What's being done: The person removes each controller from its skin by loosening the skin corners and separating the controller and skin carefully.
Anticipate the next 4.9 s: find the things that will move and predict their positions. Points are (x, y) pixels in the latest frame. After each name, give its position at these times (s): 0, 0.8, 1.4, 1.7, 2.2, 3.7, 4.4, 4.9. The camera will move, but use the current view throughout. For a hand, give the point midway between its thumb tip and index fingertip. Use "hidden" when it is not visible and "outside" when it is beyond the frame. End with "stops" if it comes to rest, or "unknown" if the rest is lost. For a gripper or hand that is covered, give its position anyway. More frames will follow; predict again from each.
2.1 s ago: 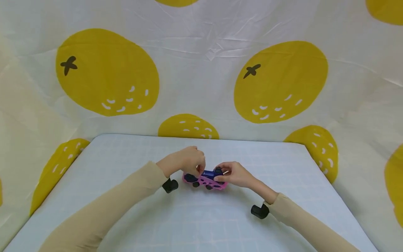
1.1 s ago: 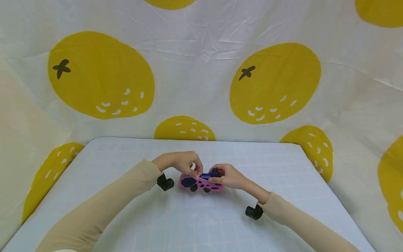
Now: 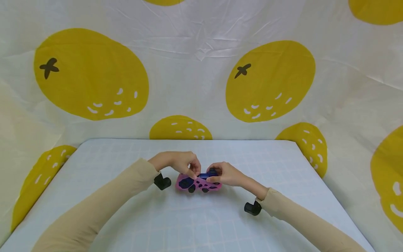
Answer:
left hand: (194, 180) (193, 180) (194, 181) (192, 179) (190, 178) (183, 177) (179, 183) (177, 187)

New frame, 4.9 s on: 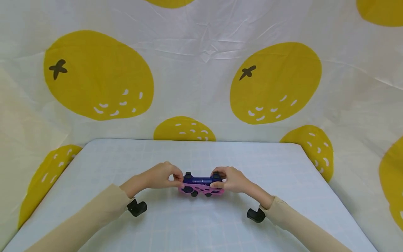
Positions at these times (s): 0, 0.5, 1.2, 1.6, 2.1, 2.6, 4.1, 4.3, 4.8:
left hand: (180, 188) (180, 188) (179, 190) (179, 194) (178, 196) (177, 195) (179, 192) (178, 191) (184, 173)

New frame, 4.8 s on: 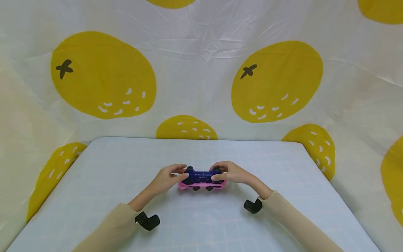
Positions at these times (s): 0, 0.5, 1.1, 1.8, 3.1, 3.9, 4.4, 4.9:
pink silicone controller skin: (202, 185) (202, 183) (202, 179) stops
left hand: (185, 171) (190, 171) (191, 168) stops
right hand: (210, 176) (219, 171) (224, 178) (222, 179) (223, 176) (213, 177) (211, 178) (209, 182)

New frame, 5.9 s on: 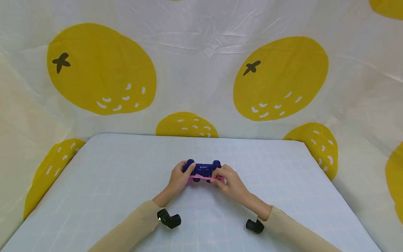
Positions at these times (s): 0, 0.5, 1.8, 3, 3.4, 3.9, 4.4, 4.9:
pink silicone controller skin: (203, 178) (203, 181) (200, 178) (196, 180) (194, 183) (195, 181) stops
right hand: (212, 182) (212, 188) (203, 179) (199, 183) (197, 189) (197, 184) stops

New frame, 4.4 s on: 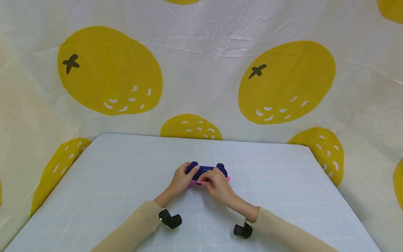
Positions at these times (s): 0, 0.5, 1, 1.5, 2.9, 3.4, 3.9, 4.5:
pink silicone controller skin: (198, 183) (198, 182) (200, 182) (198, 183) (199, 185) (207, 183) stops
right hand: (200, 184) (201, 183) (202, 186) (202, 186) (206, 187) (228, 175) (227, 182) (227, 182)

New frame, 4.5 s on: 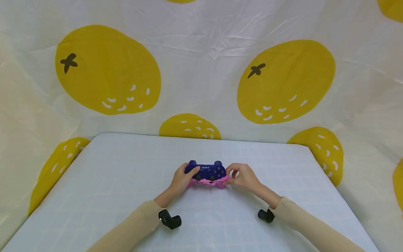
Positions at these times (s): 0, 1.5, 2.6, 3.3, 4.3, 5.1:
pink silicone controller skin: (206, 182) (204, 174) stops
left hand: (194, 167) (186, 178) stops

